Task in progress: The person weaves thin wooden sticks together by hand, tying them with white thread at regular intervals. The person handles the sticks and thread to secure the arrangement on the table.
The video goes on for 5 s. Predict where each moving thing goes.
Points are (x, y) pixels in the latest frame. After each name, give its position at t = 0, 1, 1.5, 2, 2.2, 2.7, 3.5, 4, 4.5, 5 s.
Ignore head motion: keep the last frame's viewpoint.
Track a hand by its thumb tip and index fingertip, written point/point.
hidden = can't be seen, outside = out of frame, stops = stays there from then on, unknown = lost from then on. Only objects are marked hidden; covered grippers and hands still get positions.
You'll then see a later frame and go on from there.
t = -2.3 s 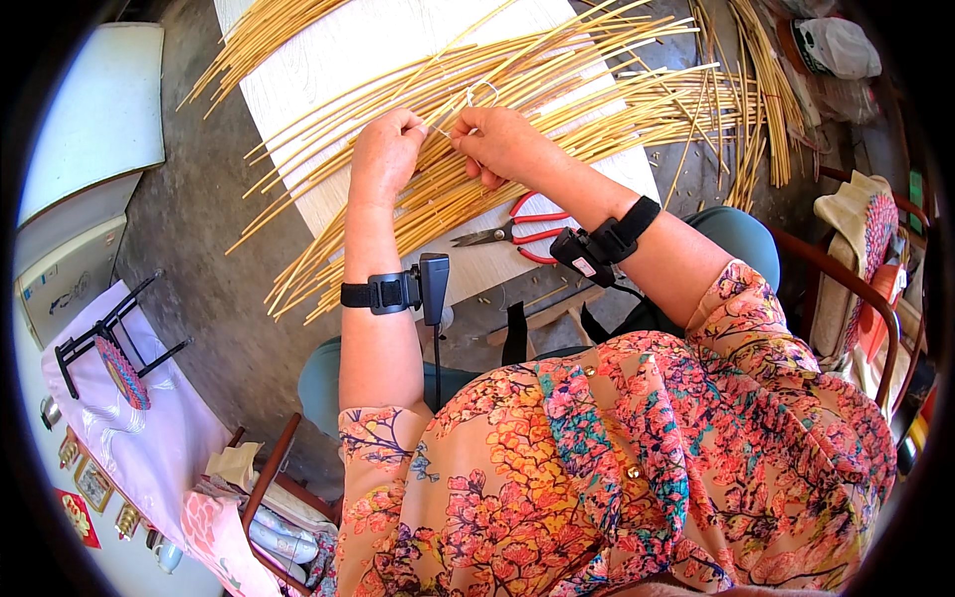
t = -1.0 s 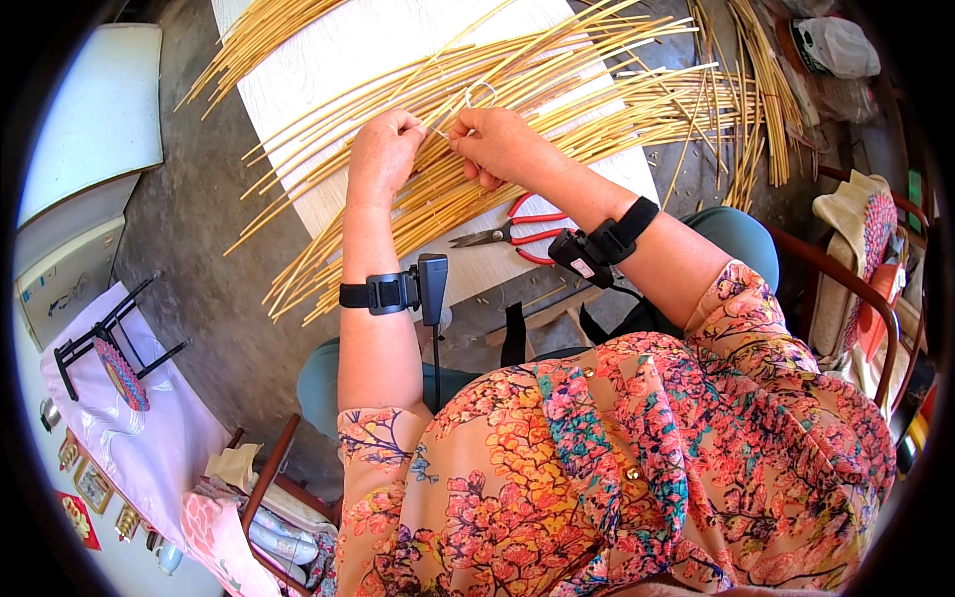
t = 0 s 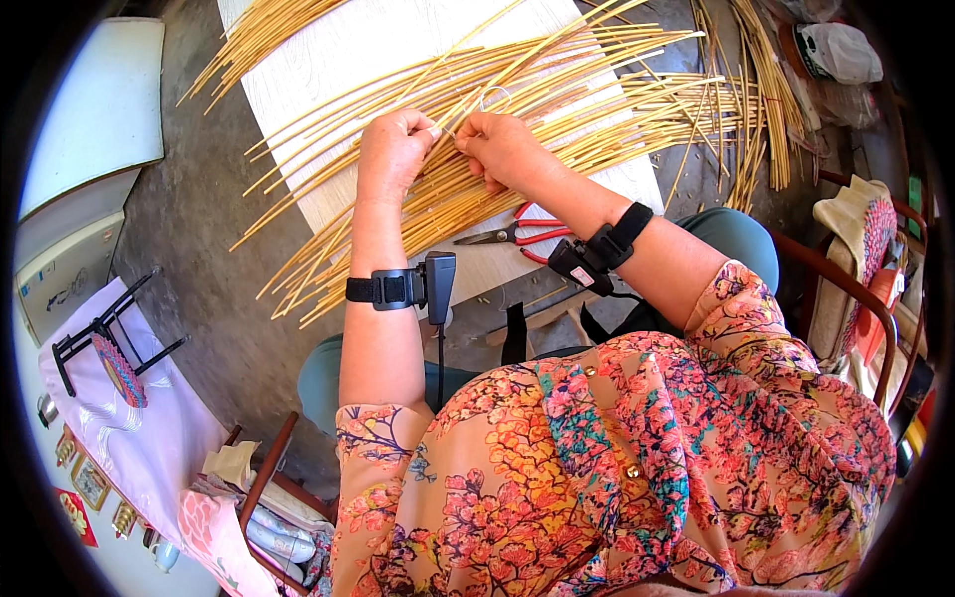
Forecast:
white thread with needle: (489, 97) (463, 148) (467, 150) (476, 113) (467, 94) (499, 79) (477, 88) (466, 146) (478, 134) (443, 124)
left hand: (437, 132)/(434, 134) (446, 121)/(437, 120) (456, 121)/(451, 123) (455, 122)/(448, 117) (450, 122)/(449, 120) (444, 121)/(446, 122) (441, 120)/(441, 121) (458, 130)/(455, 136) (439, 132)/(433, 134) (426, 124)/(421, 128)
right hand: (458, 141)/(462, 150) (451, 109)/(456, 104) (451, 97)/(455, 95) (477, 11)/(471, 22) outside outside outside (487, 45)/(468, 74) (476, 68)/(469, 63) (471, 103)/(458, 96)

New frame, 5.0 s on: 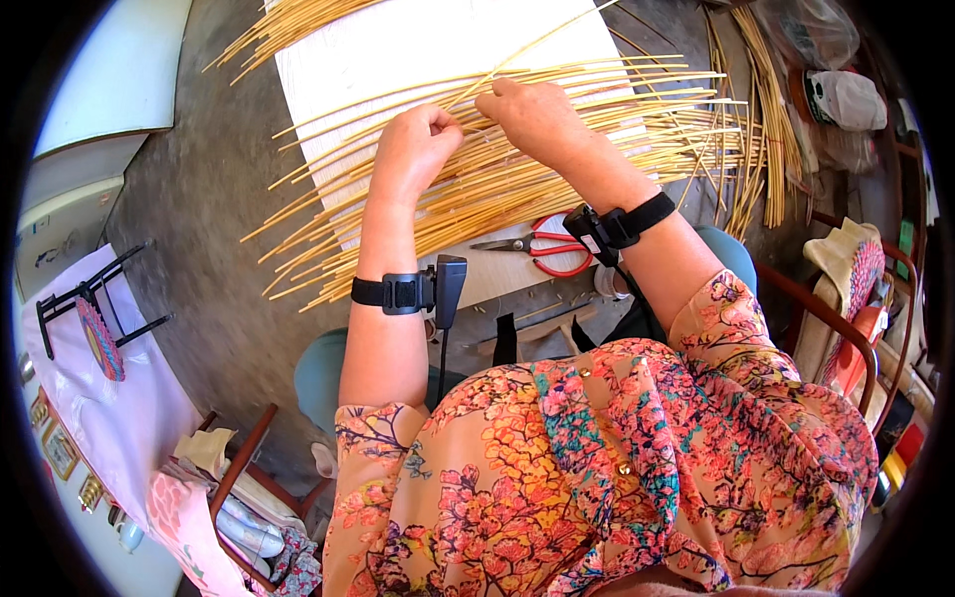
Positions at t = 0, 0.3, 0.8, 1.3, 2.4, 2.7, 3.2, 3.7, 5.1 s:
white thread with needle: (473, 131) (471, 132) (472, 133) (467, 128) (488, 120) (491, 121) (516, 106) (548, 85) (510, 129)
left hand: (457, 129)/(451, 132) (453, 124)/(448, 127) (453, 124)/(454, 131) (448, 126)/(448, 130) (476, 132)/(472, 126) (481, 130)/(475, 126) (481, 130)/(477, 131) (478, 129)/(473, 128) (462, 128)/(459, 122)
right hand: (502, 115)/(490, 107) (490, 123)/(484, 118) (490, 118)/(487, 120) (476, 120)/(476, 114) (495, 87)/(496, 88) (500, 89)/(501, 91) (597, 45)/(593, 44) (666, 31)/(662, 31) (564, 44)/(560, 52)

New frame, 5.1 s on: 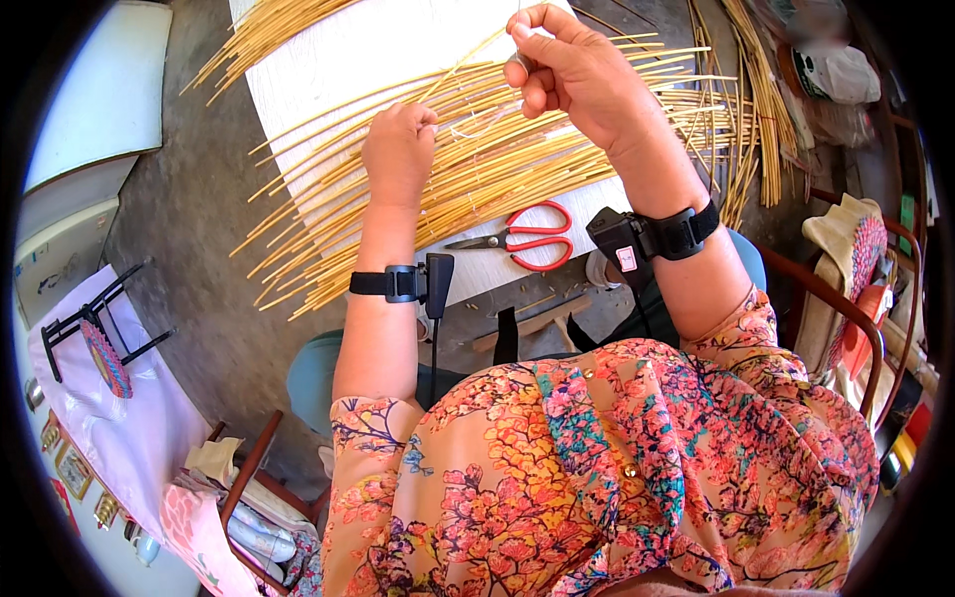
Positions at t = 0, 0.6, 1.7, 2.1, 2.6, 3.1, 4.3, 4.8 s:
white thread with needle: (475, 124) (478, 127) (465, 117) (461, 116) (489, 96) stops
left hand: (432, 126)/(428, 121) (433, 130)/(427, 128) (428, 129)/(424, 128) (427, 130)/(423, 123) (434, 128)/(428, 114) (432, 130)/(427, 117) (405, 111)/(418, 104) (431, 127)/(429, 110)
right hand: (515, 31)/(512, 40) (510, 41)/(509, 56) (473, 116)/(477, 120) (470, 115)/(474, 121) (470, 138)/(468, 141) (467, 143)/(463, 147) stops

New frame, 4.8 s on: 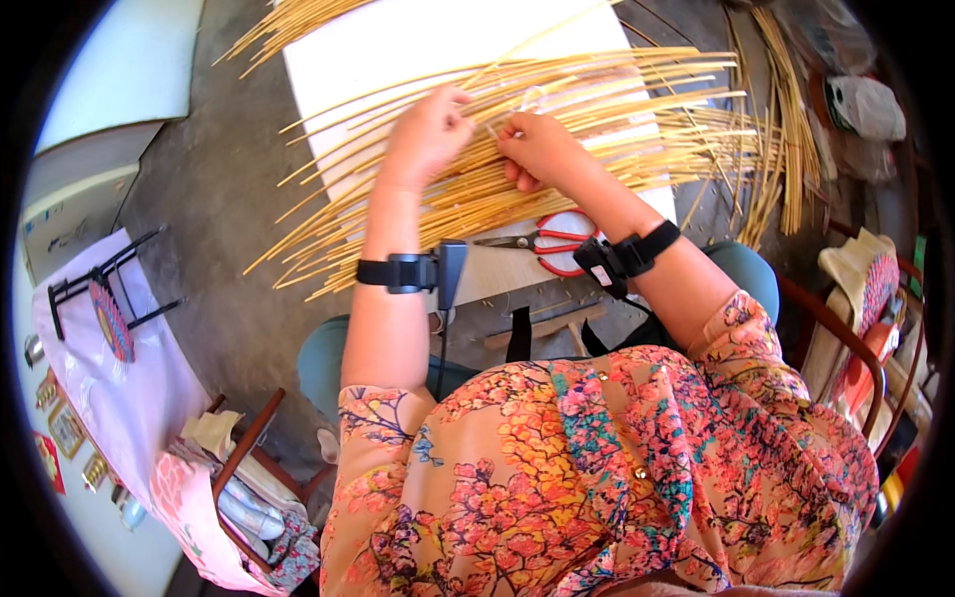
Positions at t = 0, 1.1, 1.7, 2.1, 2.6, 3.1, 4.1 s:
mat of thin wooden sticks: (492, 157) (494, 140) (501, 136) (503, 144) stops
white thread with needle: (530, 101) (509, 111) (519, 103) (508, 106) (520, 115) (515, 101) (510, 92)
left hand: (468, 121)/(467, 105) (448, 110)/(445, 88) (490, 112)/(457, 59) (331, 60)/(305, 53) (534, 238)/(516, 176) (530, 250)/(522, 186) (525, 209)/(491, 148)
right hand: (502, 143)/(503, 149) (528, 113)/(526, 106) (529, 71)/(536, 72) (538, 61)/(537, 65) (580, 57)/(570, 59) (520, 158)/(521, 153) (523, 109)/(524, 118)

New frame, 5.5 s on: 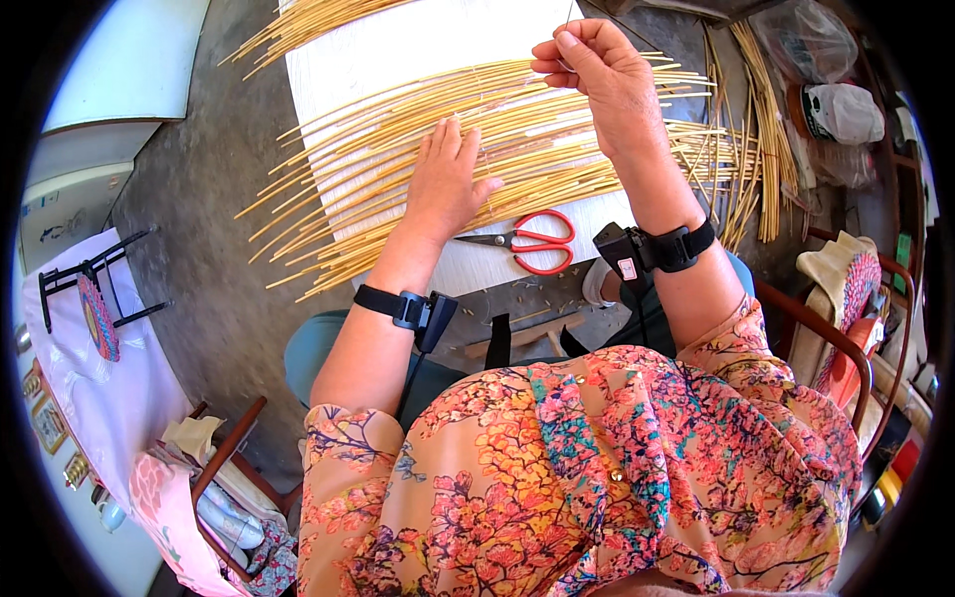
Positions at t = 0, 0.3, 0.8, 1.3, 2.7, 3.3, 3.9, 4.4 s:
white thread with needle: (522, 87) (540, 65) (540, 74) (530, 101) (461, 133) (472, 145) (466, 145) (467, 137)
left hand: (498, 180)/(476, 129) (501, 184)/(477, 132) (499, 180)/(472, 128) (500, 178)/(470, 126) (462, 126)/(463, 142) (476, 150)/(474, 154) (474, 149)/(472, 154) (407, 118)/(405, 119)
right hand: (568, 34)/(555, 35) (631, 3)/(622, 10) (636, 4)/(629, 12) (625, 27)/(607, 23) (482, 185)/(481, 187) (485, 256)/(480, 253) (487, 243)/(484, 243) (484, 171)/(483, 173)

